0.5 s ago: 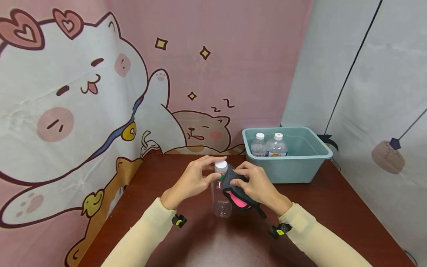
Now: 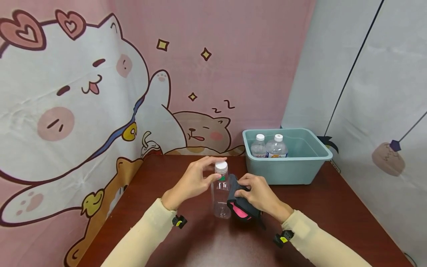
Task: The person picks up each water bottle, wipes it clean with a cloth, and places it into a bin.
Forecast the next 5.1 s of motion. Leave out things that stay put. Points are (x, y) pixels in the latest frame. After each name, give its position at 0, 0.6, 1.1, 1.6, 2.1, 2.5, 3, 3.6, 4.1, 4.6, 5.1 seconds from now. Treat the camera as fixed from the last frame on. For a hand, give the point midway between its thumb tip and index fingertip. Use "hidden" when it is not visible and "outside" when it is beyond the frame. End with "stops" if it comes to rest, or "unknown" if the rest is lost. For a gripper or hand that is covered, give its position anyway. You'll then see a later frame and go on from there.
dark gray and pink cloth: (241, 201) (243, 216) (243, 216) (241, 203) (236, 190) (234, 188) (238, 192) (241, 199) (243, 211) (244, 215) (243, 209)
right hand: (239, 191) (238, 207) (239, 202) (239, 190) (233, 176) (232, 173) (234, 178) (239, 188) (239, 202) (239, 205) (237, 196)

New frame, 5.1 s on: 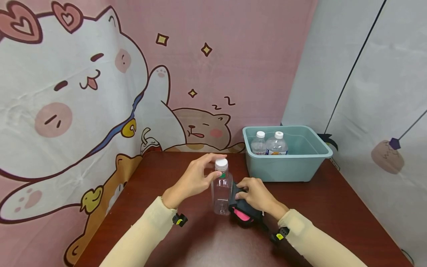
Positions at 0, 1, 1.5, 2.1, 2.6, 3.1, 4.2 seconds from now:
dark gray and pink cloth: (244, 206) (238, 186) (244, 185) (250, 182) (246, 180) (235, 183) (244, 211)
right hand: (238, 193) (233, 171) (240, 172) (250, 166) (246, 165) (232, 169) (240, 199)

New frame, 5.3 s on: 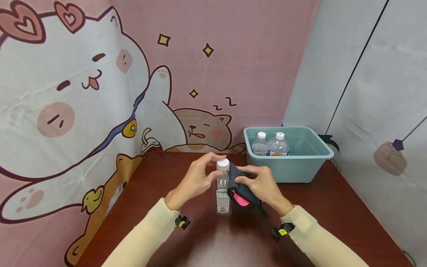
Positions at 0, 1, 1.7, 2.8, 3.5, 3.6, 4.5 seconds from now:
dark gray and pink cloth: (242, 190) (234, 187) (238, 191) (239, 209) (240, 210) (240, 208) (236, 189)
right hand: (239, 175) (232, 170) (236, 179) (238, 198) (239, 196) (239, 194) (235, 174)

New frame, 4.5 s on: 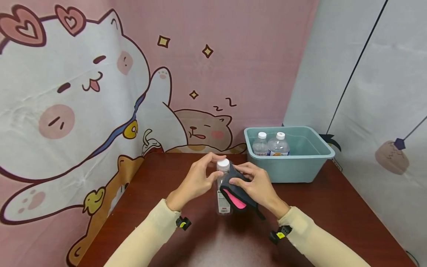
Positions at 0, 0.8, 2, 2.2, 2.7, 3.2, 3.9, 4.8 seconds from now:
dark gray and pink cloth: (236, 189) (233, 188) (243, 199) (244, 202) (245, 213) (246, 213) (245, 202) (243, 188)
right hand: (235, 174) (233, 171) (240, 190) (240, 195) (239, 205) (240, 205) (240, 190) (237, 173)

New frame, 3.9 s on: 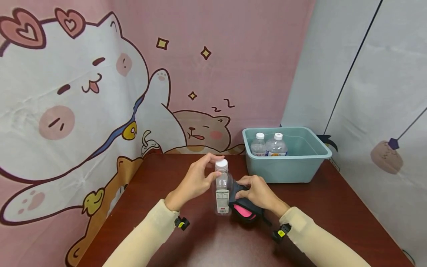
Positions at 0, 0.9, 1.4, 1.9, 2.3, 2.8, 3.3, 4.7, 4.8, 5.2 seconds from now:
clear square bottle with white cap: (223, 189) (223, 189) (222, 189) (223, 189) (225, 186) (222, 155) (229, 127) (259, 125) (259, 127) (256, 132)
dark gray and pink cloth: (244, 202) (241, 188) (236, 182) (240, 183) (248, 184) (256, 190) (259, 195) (261, 199) (262, 199) (265, 198)
left hand: (227, 168) (227, 168) (227, 168) (228, 168) (229, 163) (225, 131) (226, 102) (264, 109) (265, 113) (262, 123)
right hand: (238, 190) (235, 173) (233, 167) (238, 168) (246, 171) (254, 176) (256, 180) (258, 186) stops

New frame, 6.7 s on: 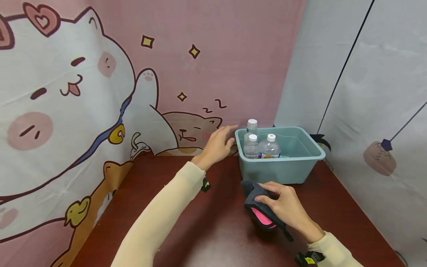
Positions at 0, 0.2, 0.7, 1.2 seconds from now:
dark gray and pink cloth: (262, 206) (264, 204) (275, 194) (268, 207)
left hand: (241, 132) (236, 137) (218, 155) (206, 173)
right hand: (260, 193) (263, 191) (274, 185) (264, 197)

